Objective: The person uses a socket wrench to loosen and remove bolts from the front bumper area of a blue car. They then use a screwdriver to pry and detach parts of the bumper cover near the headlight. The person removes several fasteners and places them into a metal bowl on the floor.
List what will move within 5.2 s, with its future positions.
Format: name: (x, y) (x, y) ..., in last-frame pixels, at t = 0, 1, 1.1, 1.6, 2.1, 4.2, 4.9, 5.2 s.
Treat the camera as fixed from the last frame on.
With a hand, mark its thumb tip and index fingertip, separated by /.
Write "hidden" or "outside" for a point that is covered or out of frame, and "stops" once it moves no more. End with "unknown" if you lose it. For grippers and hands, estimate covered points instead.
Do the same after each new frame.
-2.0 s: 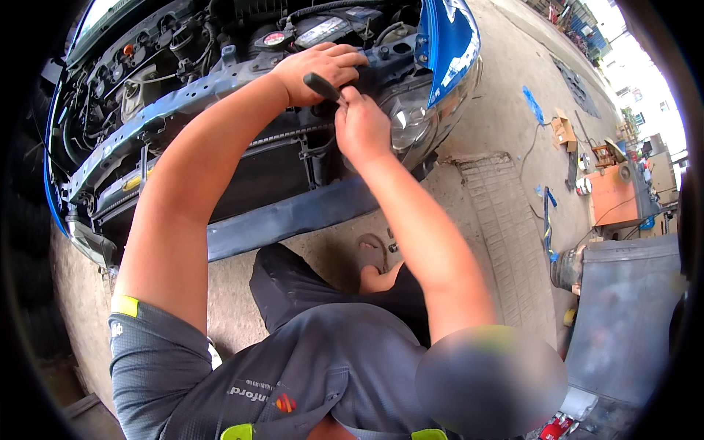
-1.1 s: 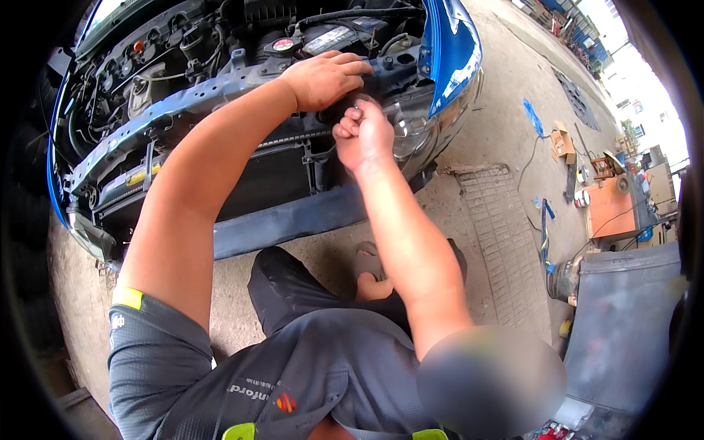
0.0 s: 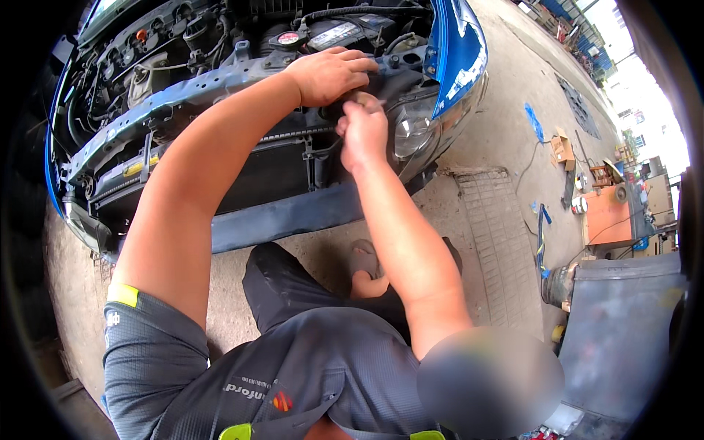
ratchet wrench with black handle: (348, 137) (332, 108) (359, 105) (398, 105) (398, 112) (345, 89) (329, 96) (382, 101)

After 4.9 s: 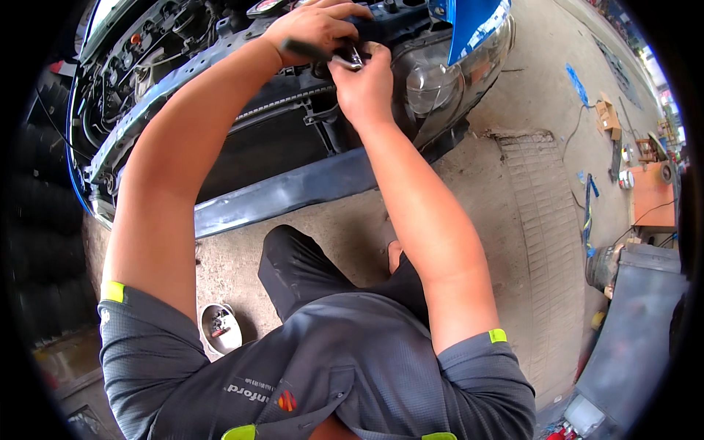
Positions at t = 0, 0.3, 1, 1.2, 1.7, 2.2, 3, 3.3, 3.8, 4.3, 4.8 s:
ratchet wrench with black handle: (326, 55) (386, 52) (345, 52) (392, 50) (397, 58) (397, 62) (315, 71) (315, 68) (319, 102) (312, 142) (347, 115)
chrome socket: hidden hidden hidden hidden hidden hidden hidden hidden (344, 67) (330, 99) (385, 84)
left hand: (343, 48)/(350, 39) (340, 45)/(348, 38) (342, 41)/(349, 36) (344, 40)/(351, 37) (344, 45)/(350, 39) (343, 43)/(349, 38) (345, 48)/(354, 40) (342, 48)/(354, 42) (340, 50)/(351, 38) (342, 54)/(336, 49) (349, 81)/(341, 76)
right hand: (334, 57)/(364, 47) (347, 46)/(349, 57) (339, 53)/(359, 49) (349, 49)/(359, 51) (353, 46)/(356, 54) (350, 52)/(347, 59) (347, 64)/(361, 45) (335, 63)/(350, 50) (337, 91)/(332, 83) (329, 131)/(325, 119) (373, 106)/(371, 100)

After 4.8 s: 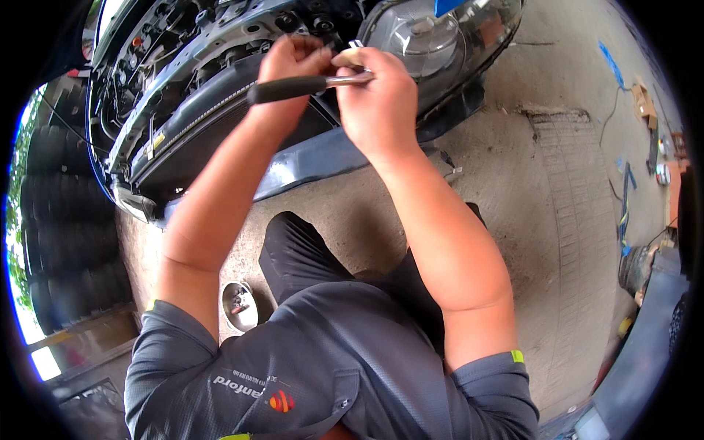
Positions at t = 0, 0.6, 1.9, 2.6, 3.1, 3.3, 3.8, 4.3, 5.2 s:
ratchet wrench with black handle: (317, 84) (496, 65) (471, 61) (444, 61) (451, 59) (448, 60) (321, 93) (281, 234) (191, 196)
small dark bolt: hidden (348, 139) (367, 150) (363, 168) (370, 172) (378, 178) hidden hidden hidden
left hand: (328, 49)/(321, 46) (336, 137)/(352, 138) (360, 151)/(367, 151) (355, 170)/(362, 170) (363, 175)/(370, 174) (371, 181)/(378, 180) (380, 187)/(391, 183) (358, 200)/(368, 192) (241, 151)/(238, 143)
right hand: (347, 71)/(342, 64) (433, 46)/(423, 37) (409, 56)/(399, 41) (385, 61)/(375, 49) (388, 61)/(379, 48) (382, 63)/(373, 50) (316, 102)/(311, 93) (291, 195)/(277, 185) (213, 161)/(214, 163)

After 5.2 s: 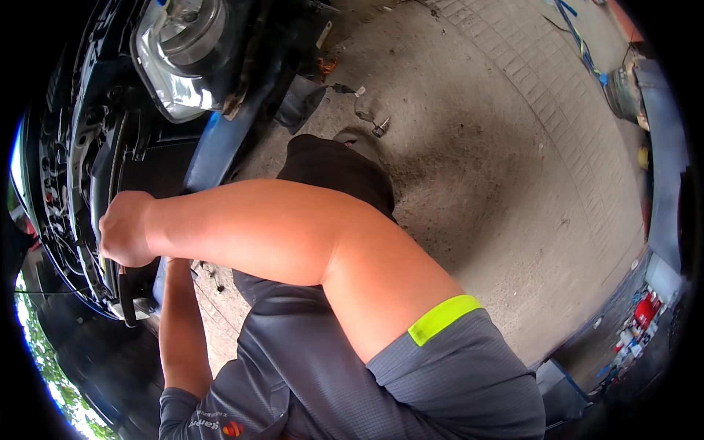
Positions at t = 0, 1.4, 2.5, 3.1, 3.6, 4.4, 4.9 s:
ratchet wrench with black handle: (124, 288) (214, 191) (211, 158) (157, 255) (117, 302) (107, 279) (101, 280)
chrome socket: hidden (176, 172) (181, 156) (156, 248) (119, 305) (104, 287) (104, 286)
left hand: (166, 214)/(161, 209) (174, 210)/(170, 211) (176, 206)/(171, 208) (157, 239)/(160, 231) (124, 309)/(123, 299) (104, 288)/(109, 282) (103, 286)/(110, 283)
right hand: (120, 253)/(126, 252) (190, 174)/(183, 179) (190, 158)/(187, 160) (149, 252)/(144, 236) (118, 308)/(117, 301) (107, 283)/(106, 275) (99, 285)/(100, 276)

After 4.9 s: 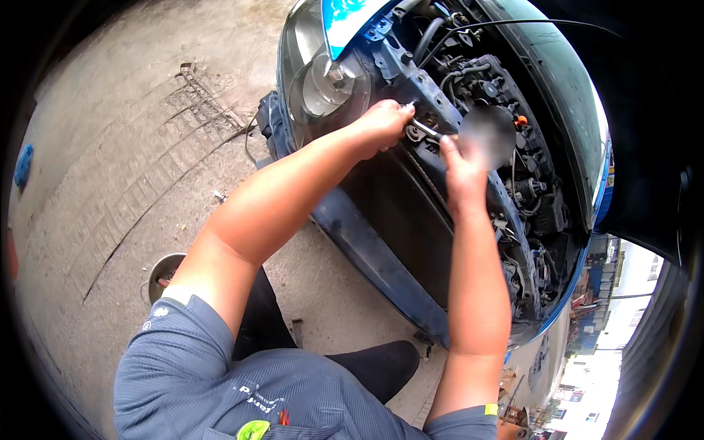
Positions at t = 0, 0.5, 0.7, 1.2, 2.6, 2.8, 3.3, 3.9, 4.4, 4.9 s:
ratchet wrench with black handle: (436, 135) (439, 107) (426, 85) (435, 135) (425, 127) (419, 184) (379, 312) (375, 327) (370, 319) (372, 316)
chrome socket: (410, 106) (411, 106) (411, 106) (411, 106) (409, 108) (409, 101) (402, 93) (397, 84) (389, 76) (385, 79)
left hand: (414, 110)/(406, 125) (409, 94)/(414, 119) (400, 96)/(415, 120) (403, 97)/(416, 121) (410, 102)/(410, 116) (410, 102)/(405, 119) (403, 98)/(385, 95) (398, 84)/(383, 79) (397, 80)/(373, 82) (395, 79)/(373, 78)
right hand: (442, 138)/(441, 141) (447, 95)/(453, 99) (424, 70)/(436, 64) (461, 138)/(457, 142) (417, 134)/(426, 143) (415, 186)/(419, 191) (377, 314)/(378, 313) (373, 328)/(373, 327) (370, 319)/(367, 320) (372, 316)/(370, 320)

